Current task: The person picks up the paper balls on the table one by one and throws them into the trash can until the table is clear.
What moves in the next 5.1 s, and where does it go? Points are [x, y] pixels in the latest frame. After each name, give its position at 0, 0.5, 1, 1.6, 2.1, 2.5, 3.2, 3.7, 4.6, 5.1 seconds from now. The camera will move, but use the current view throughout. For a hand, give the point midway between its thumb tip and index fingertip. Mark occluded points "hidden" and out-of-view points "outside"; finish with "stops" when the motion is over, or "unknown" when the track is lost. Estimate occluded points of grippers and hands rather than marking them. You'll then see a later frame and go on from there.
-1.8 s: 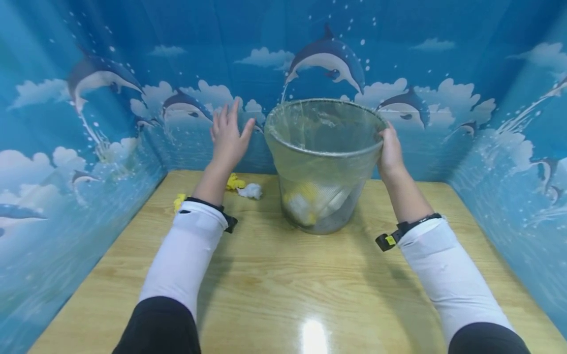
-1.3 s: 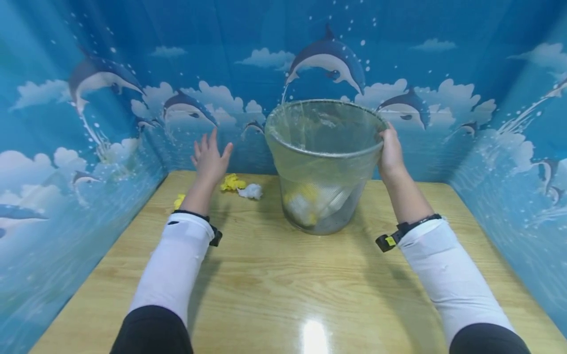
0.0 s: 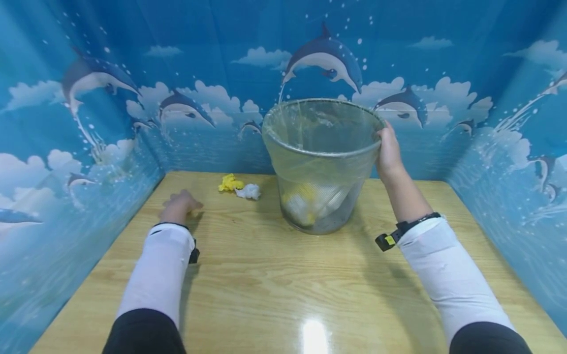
yellow paper ball: hidden hidden [196, 205] [195, 209] [196, 208] [196, 204] [209, 174] [222, 154] [249, 107] [280, 95]
left hand: [193, 201] [193, 209] [196, 213] [193, 214] [191, 213] [192, 206] [207, 174] [222, 152] [252, 105] [283, 93]

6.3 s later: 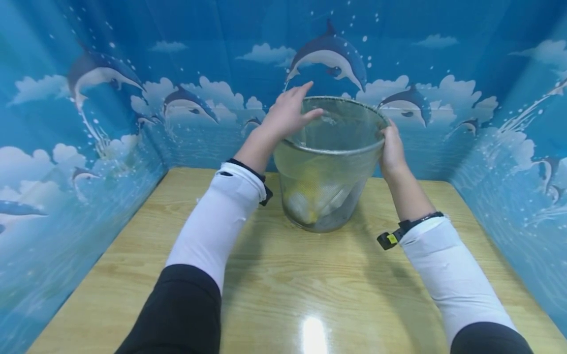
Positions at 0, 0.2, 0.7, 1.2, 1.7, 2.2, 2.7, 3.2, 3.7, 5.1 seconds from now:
left hand: [317, 94] [313, 92] [293, 90] [258, 91] [235, 108] [241, 131] [255, 159] [266, 182] [263, 189] [252, 193]

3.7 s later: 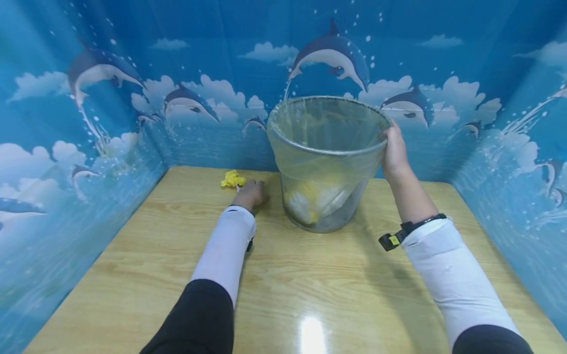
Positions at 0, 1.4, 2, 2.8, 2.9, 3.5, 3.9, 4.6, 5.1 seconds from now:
white paper ball: hidden [253, 193] [251, 193] [242, 168] [241, 163] [238, 131] [246, 114] [275, 93] [302, 95]
left hand: [264, 189] [253, 193] [249, 191] [242, 167] [242, 161] [242, 127] [252, 108] [283, 87] [309, 90]

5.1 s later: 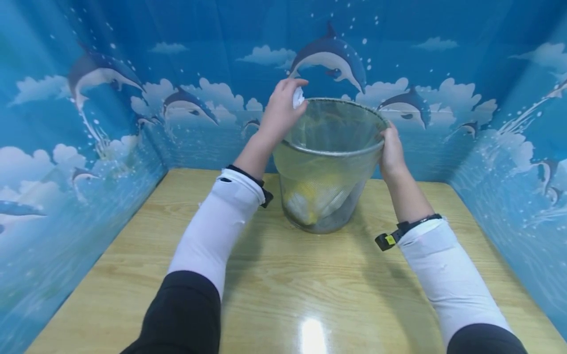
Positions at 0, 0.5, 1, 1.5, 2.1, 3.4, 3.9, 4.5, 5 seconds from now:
white paper ball: [299, 97] [316, 107] hidden hidden hidden hidden hidden hidden hidden
left hand: [307, 92] [328, 103] [334, 101] [312, 95] [256, 93] [233, 162] [238, 180] [241, 187] [240, 188]

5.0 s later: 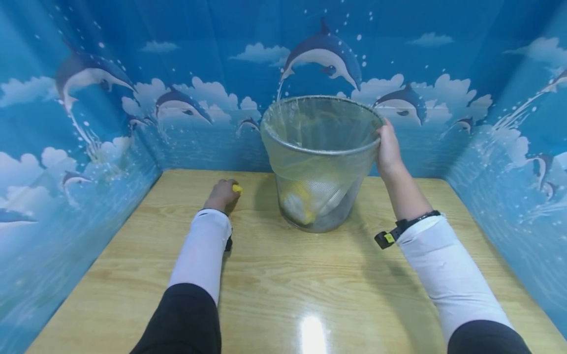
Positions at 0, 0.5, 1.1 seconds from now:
yellow paper ball: [236, 188] [232, 184] [231, 150]
left hand: [236, 188] [232, 183] [233, 149]

